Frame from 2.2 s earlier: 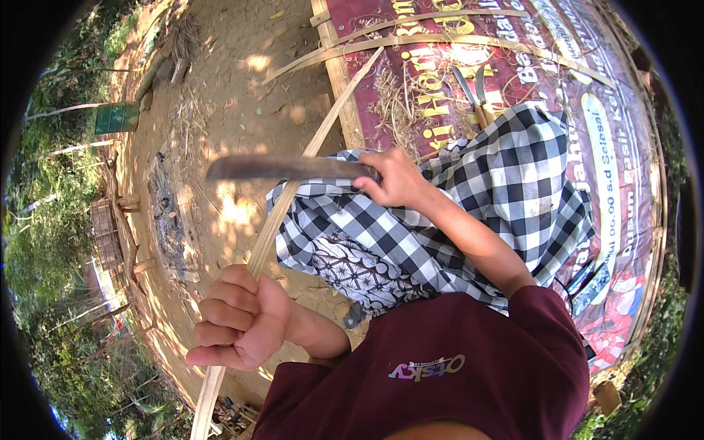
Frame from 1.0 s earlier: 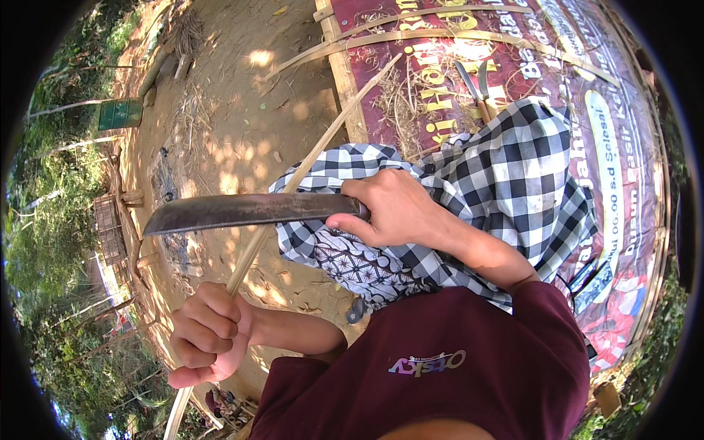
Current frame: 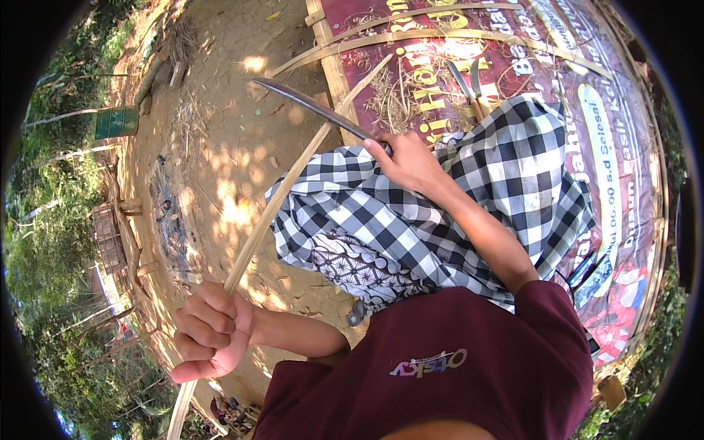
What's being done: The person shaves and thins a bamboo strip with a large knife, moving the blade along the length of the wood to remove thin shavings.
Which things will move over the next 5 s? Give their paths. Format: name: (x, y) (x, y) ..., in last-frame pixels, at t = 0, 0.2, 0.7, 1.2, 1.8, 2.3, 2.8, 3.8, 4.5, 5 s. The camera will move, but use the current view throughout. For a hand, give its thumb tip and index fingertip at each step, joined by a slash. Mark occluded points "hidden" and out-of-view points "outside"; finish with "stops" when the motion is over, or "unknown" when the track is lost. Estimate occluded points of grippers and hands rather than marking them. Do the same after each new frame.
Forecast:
large dark-bladed knife: (328, 113) (270, 206) (304, 134) (332, 103) (324, 109) (345, 92) (345, 92) (301, 170) (306, 145) (285, 185)
long thin bamboo strip: (254, 240) (257, 242) (267, 238) (253, 224) (254, 229) (259, 223) (265, 232) (264, 232) (248, 225) (266, 232)
left hand: (168, 377)/(214, 351) (173, 389)/(219, 358) (182, 402)/(226, 361) (158, 360)/(206, 337) (165, 366)/(212, 341) (166, 358)/(213, 338) (177, 389)/(225, 347) (174, 384)/(222, 348) (155, 350)/(201, 333) (197, 401)/(226, 343)
right hand: (365, 143)/(382, 154) (332, 211)/(355, 193) (350, 163)/(371, 165) (360, 131)/(381, 139) (361, 134)/(381, 141) (375, 118)/(386, 128) (374, 115)/(384, 124) (354, 151)/(370, 141) (355, 157)/(370, 153) (347, 182)/(364, 174)

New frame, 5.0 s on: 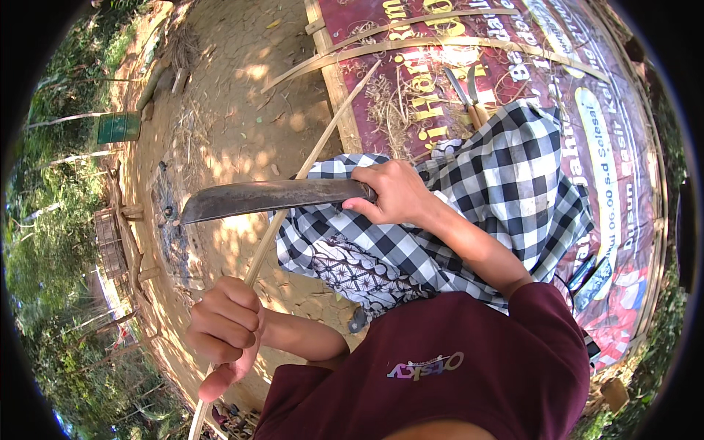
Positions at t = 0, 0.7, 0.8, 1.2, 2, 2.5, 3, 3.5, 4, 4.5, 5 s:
large dark-bladed knife: (286, 194) (336, 120) (362, 104) (309, 166) (308, 155) (299, 161) (300, 167) (296, 167) (288, 191) (294, 174) (301, 156)
long thin bamboo strip: (267, 239) (296, 243) (294, 237) (275, 235) (271, 222) (283, 226) (302, 229) (295, 228) (307, 229) (307, 230) (298, 231)
left hand: (198, 401)/(227, 346) (263, 431)/(252, 356) (260, 425)/(253, 353) (238, 412)/(239, 346) (223, 396)/(212, 324) (247, 400)/(234, 328) (270, 403)/(257, 335) (260, 401)/(252, 336) (282, 391)/(263, 338) (277, 404)/(262, 337) (263, 401)/(249, 330)
right hand: (346, 190)/(363, 182) (373, 153)/(391, 160) (386, 136)/(402, 150) (359, 185)/(374, 183) (357, 187)/(371, 189) (352, 195)/(369, 191) (356, 190)/(373, 185) (350, 190)/(368, 181) (351, 202)/(366, 187) (355, 183)/(371, 177) (357, 166)/(367, 160)

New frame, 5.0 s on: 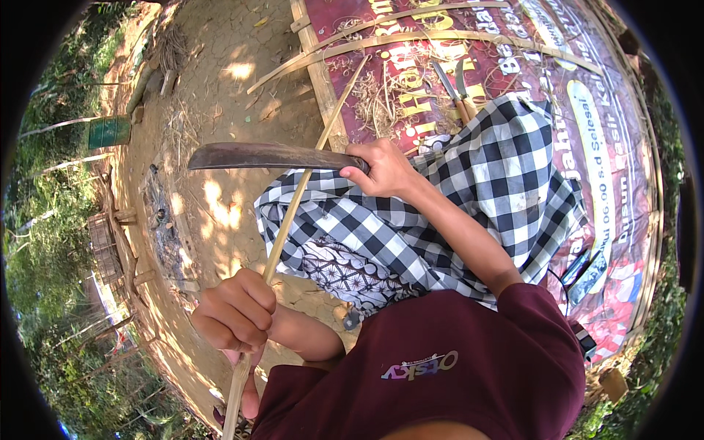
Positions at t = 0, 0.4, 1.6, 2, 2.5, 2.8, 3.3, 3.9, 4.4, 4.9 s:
large dark-bladed knife: (286, 157) (307, 120) (317, 125) (308, 147) (304, 167) (311, 151) (295, 173) (312, 138) (297, 149) (320, 109)
long thin bamboo strip: (282, 236) (284, 236) (259, 230) (275, 232) (268, 249) (276, 252) (275, 253) (269, 246) stops
left hand: (254, 406)/(237, 337) (258, 404)/(247, 344) (220, 399)/(218, 337) (238, 405)/(241, 334) (214, 431)/(221, 369) outside/(231, 370) (248, 439)/(235, 371) (227, 419)/(220, 358) (225, 423)/(220, 362) (226, 417)/(224, 355)
right hand: (342, 165)/(353, 158) (349, 145)/(360, 147) (360, 150)/(367, 153) (358, 168)/(372, 170) (361, 183)/(377, 177) (360, 173)/(373, 179) (354, 179)/(367, 182) (355, 160)/(367, 158) (347, 160)/(359, 157) (355, 131)/(370, 145)

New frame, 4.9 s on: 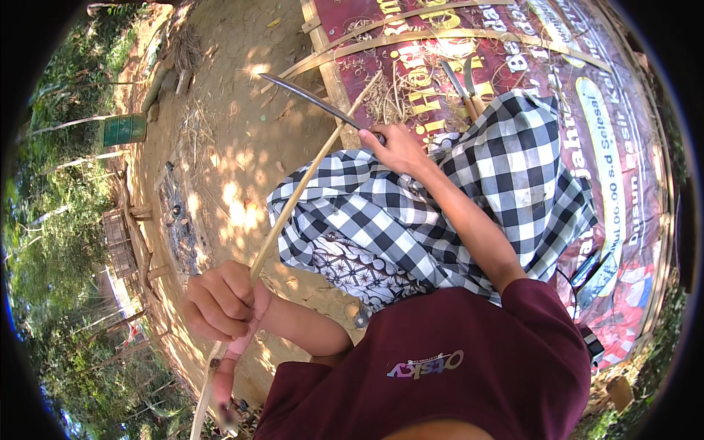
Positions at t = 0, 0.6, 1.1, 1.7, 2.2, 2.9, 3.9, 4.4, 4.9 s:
large dark-bladed knife: (329, 108) (288, 186) (294, 160) (320, 119) (297, 154) (273, 197) (291, 174) (370, 105) (294, 170)
long thin bamboo strip: (274, 233) (275, 229) (266, 220) (286, 217) (287, 204) (296, 208) (304, 196) (224, 239) (230, 284)
left hand: (223, 397)/(226, 337) (198, 305)/(254, 287) (190, 287)/(239, 279) (203, 294)/(258, 282) (210, 304)/(260, 275) (219, 304)/(271, 275) (230, 312)/(278, 271) (149, 326)/(184, 302) (174, 393)/(198, 374)
right hand: (363, 128)/(379, 142) (345, 201)/(357, 198) (340, 191)/(357, 191) (355, 149)/(371, 163) (347, 181)/(367, 190) (335, 210)/(359, 203) (354, 193)/(370, 195) (395, 130)/(406, 162) (345, 206)/(368, 215)

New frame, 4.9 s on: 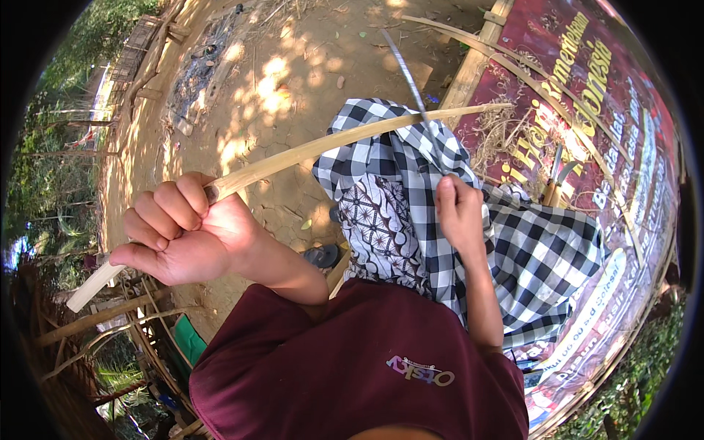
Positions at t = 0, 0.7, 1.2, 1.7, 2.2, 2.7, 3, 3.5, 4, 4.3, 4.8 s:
large dark-bladed knife: (420, 106) (413, 115) (445, 117) (303, 157) (460, 111) (422, 105) (355, 132) (412, 113) (409, 106) (472, 106) (416, 107)
long thin bamboo strip: (292, 156) (292, 168) (301, 159) (302, 159) (316, 158) (313, 165) (311, 169) (312, 168) (315, 160) stops
left hand: (107, 257)/(161, 246) (112, 268)/(169, 261) (109, 271)/(162, 261) (104, 268)/(158, 263) (103, 277)/(161, 271) (104, 295)/(165, 274) (103, 287)/(164, 273) (103, 291)/(162, 278) (109, 273)/(162, 262) (111, 268)/(163, 257) (108, 270)/(161, 262)
right hand: (440, 177)/(440, 198) (428, 185)/(435, 192) (440, 181)/(445, 190) (376, 207)/(401, 196) (469, 163)/(468, 179) (437, 168)/(446, 177) (408, 193)/(432, 190) (436, 182)/(443, 190) (430, 170)/(439, 182) (471, 153)/(471, 166) (440, 167)/(446, 173)

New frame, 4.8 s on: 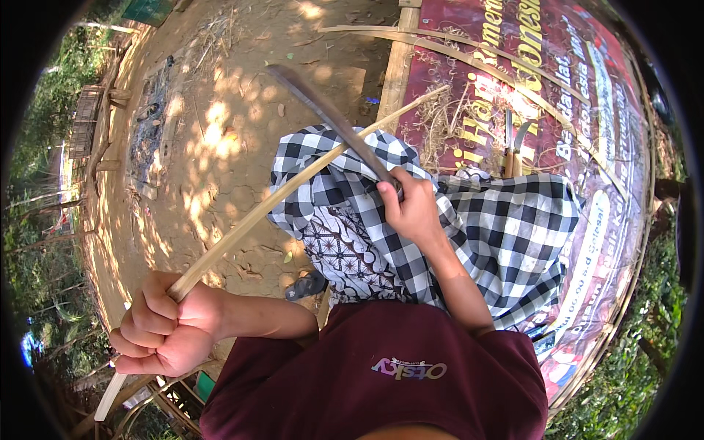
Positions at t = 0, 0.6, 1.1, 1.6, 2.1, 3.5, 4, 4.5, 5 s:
large dark-bladed knife: (342, 128) (343, 131) (324, 131) (380, 106) (390, 105) (406, 100) (423, 97) (403, 102) (399, 98)
long thin bamboo strip: (249, 221) (247, 215) (246, 207) (253, 201) (253, 201) (261, 195) (265, 192) (260, 197) (251, 200)
left hand: (113, 366)/(151, 350) (107, 354)/(147, 341) (107, 336)/(148, 330) (109, 332)/(147, 326) (109, 339)/(147, 331) (106, 381)/(144, 356) (103, 374)/(142, 354) (109, 384)/(146, 354) (102, 371)/(142, 349)
right hand: (381, 180)/(391, 182) (381, 179)/(391, 185) (370, 177)/(384, 175) (401, 144)/(408, 160) (410, 139)/(416, 156) (419, 135)/(418, 156) (425, 131)/(425, 149) (418, 135)/(419, 160) (417, 133)/(418, 151)

